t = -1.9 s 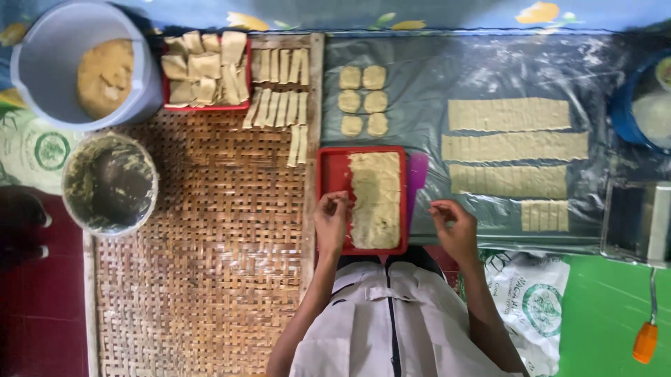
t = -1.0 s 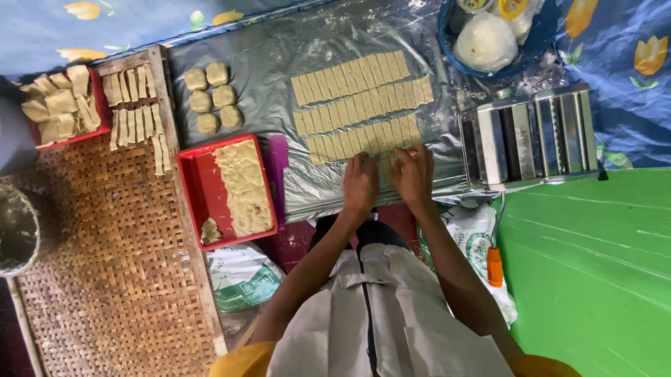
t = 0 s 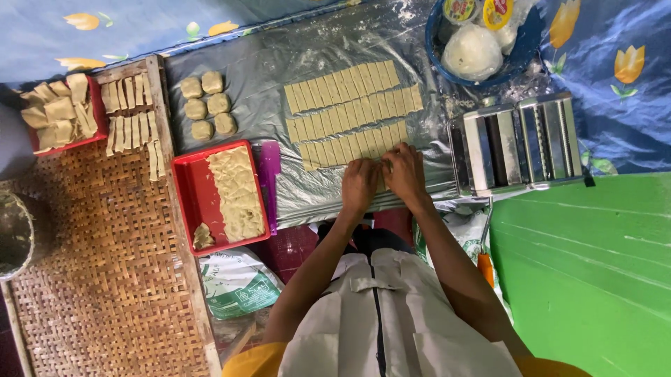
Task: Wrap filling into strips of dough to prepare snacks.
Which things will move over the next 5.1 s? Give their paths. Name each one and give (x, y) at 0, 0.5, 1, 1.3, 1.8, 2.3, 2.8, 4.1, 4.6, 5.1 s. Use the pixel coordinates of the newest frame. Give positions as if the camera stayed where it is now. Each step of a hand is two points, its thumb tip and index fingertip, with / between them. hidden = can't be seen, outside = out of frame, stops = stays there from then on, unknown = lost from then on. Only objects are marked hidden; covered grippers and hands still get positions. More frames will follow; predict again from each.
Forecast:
thin dough strip: hidden (381, 170) (379, 176) (322, 207) (243, 229) (173, 202) (176, 171) (175, 162) (174, 163) (168, 164)
thin dough strip: hidden hidden (345, 191) (322, 217) hidden hidden hidden hidden hidden hidden
left hand: (380, 170)/(376, 168) (375, 171)/(372, 161) (332, 171)/(339, 166) (302, 190)/(318, 188) (247, 226)/(252, 226) (156, 208)/(164, 203) (174, 183)/(178, 181) (180, 179)/(181, 178) (172, 179)/(177, 178) (160, 182)/(167, 180)
right hand: (384, 164)/(384, 161) (388, 166)/(386, 163) (381, 175)/(375, 172) (324, 199)/(325, 208) (222, 229)/(226, 226) (182, 197)/(181, 193) (173, 158)/(170, 159) (168, 149)/(163, 147) (175, 148)/(170, 146) (173, 146)/(171, 145)

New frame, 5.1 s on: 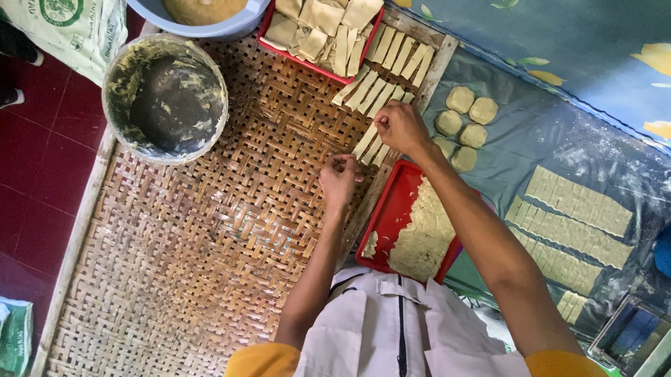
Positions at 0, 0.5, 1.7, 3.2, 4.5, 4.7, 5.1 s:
thin dough strip: hidden (355, 180) (398, 168) (372, 160) (360, 144) (362, 143) (353, 148)
left hand: (353, 161)/(352, 159) (339, 146)/(359, 141) (381, 171)/(385, 163) (363, 172)/(361, 165) (353, 161)/(350, 156) (353, 160)/(349, 157) (348, 160)/(344, 155)
right hand: (380, 125)/(379, 123) (376, 181)/(366, 182) (412, 156)/(406, 153) (387, 152)/(385, 143) (373, 132)/(372, 127) (374, 130)/(372, 127) (403, 147)/(398, 139)

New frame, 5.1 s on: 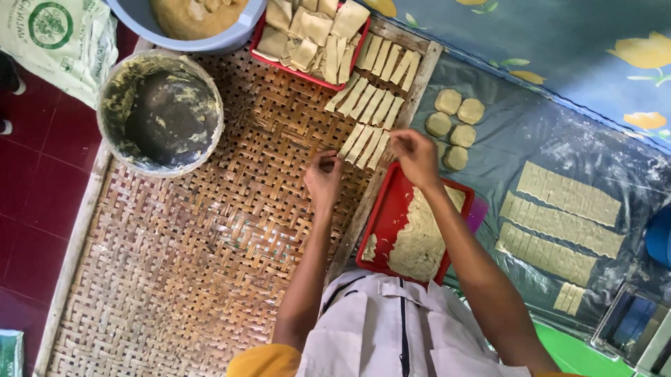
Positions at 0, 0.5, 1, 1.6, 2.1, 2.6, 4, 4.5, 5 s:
thin dough strip: (561, 296) (561, 296) (561, 296) (561, 296) (570, 294) (602, 318) (578, 330) (565, 332) (562, 332)
thin dough strip: (569, 299) (569, 299) (569, 299) hidden hidden hidden (590, 307) (566, 293) (576, 301)
left hand: (342, 159)/(338, 155) (366, 197)/(367, 193) (479, 263)/(479, 254) (556, 337)/(555, 323) (569, 345)/(566, 335) (558, 335)/(551, 325) (578, 316)/(577, 315) (568, 320)/(564, 318) (563, 319)/(562, 319)
right hand: (394, 144)/(389, 136) (463, 222)/(464, 217) (532, 282)/(533, 276) (567, 296)/(575, 286) (559, 286)/(562, 283) (589, 309)/(593, 308) (592, 307)/(597, 300) (568, 293)/(569, 290) (575, 298)/(577, 297)

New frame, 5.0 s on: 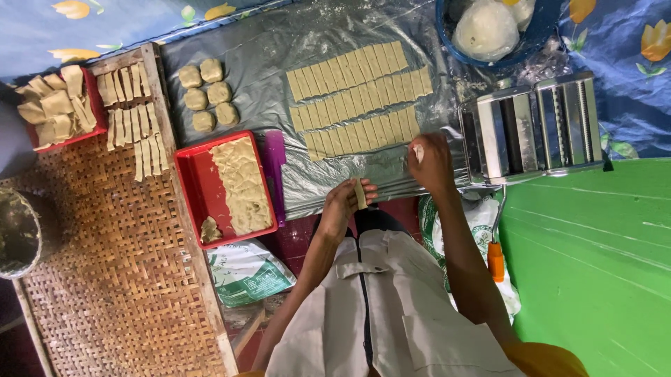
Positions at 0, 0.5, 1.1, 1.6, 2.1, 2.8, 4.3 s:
thin dough strip: (360, 194) (361, 193) (295, 192) (179, 204) (116, 225) (145, 198) (145, 195)
thin dough strip: (418, 153) (407, 160) (309, 205) (198, 203) (144, 213) (144, 185) (144, 177)
left hand: (353, 181)/(368, 181) (356, 179)/(368, 178) (309, 198)/(305, 184) (196, 209)/(184, 197) (125, 219)/(118, 212) (152, 193)/(142, 190) (150, 188)/(146, 189)
right hand: (411, 151)/(410, 148) (407, 157)/(405, 150) (320, 210)/(316, 212) (240, 180)/(230, 187) (178, 204)/(175, 196) (150, 171)/(151, 168) (157, 161)/(153, 159)

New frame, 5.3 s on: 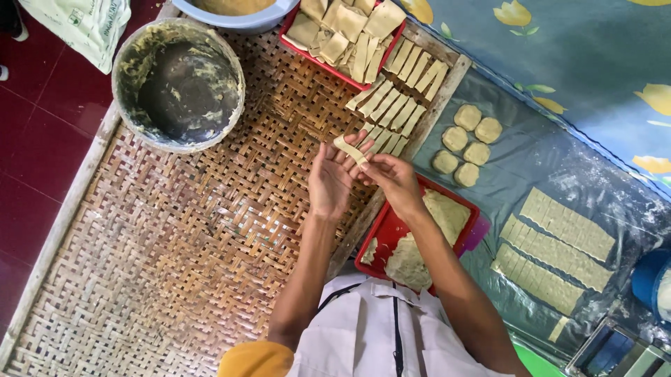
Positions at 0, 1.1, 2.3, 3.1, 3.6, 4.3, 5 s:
thin dough strip: (350, 151) (380, 180) (352, 138) (348, 136) (347, 140) (353, 137) (353, 137)
left hand: (321, 143)/(354, 135) (362, 167)/(383, 170) (341, 152)/(337, 150) (334, 153)/(333, 150) (336, 157)/(335, 154) (332, 157)/(332, 154) (335, 163)/(337, 162)
right hand: (364, 166)/(365, 161) (396, 182)/(389, 174) (367, 125)/(366, 121) (367, 122)/(364, 115) (364, 125)/(359, 120) (373, 118)/(371, 112) (455, 189)/(453, 186)

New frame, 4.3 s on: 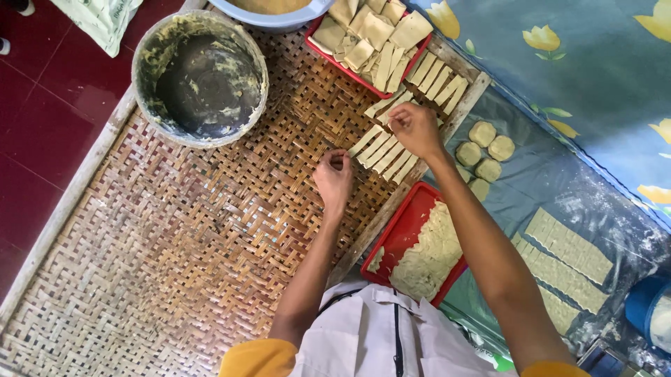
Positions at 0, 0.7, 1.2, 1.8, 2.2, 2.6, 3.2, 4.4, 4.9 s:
thin dough strip: hidden (547, 332) (547, 332) (546, 320) (550, 321) (553, 323) (538, 318) (590, 372) (513, 337)
thin dough strip: hidden hidden hidden hidden hidden hidden (579, 290) (544, 347) (480, 333)
left hand: (348, 157)/(348, 155) (352, 165)/(354, 163) (470, 246)/(471, 243) (538, 325)/(540, 321) (574, 321)/(579, 314) (573, 313)/(584, 298) (570, 303)/(570, 298) (546, 325)/(565, 337) (501, 349)/(499, 330)
right hand: (392, 121)/(390, 116) (470, 200)/(468, 196) (499, 253)/(499, 250) (560, 320)/(563, 319) (564, 327)/(568, 322) (569, 331)/(571, 327) (550, 324)/(553, 323) outside (571, 367)/(558, 365)

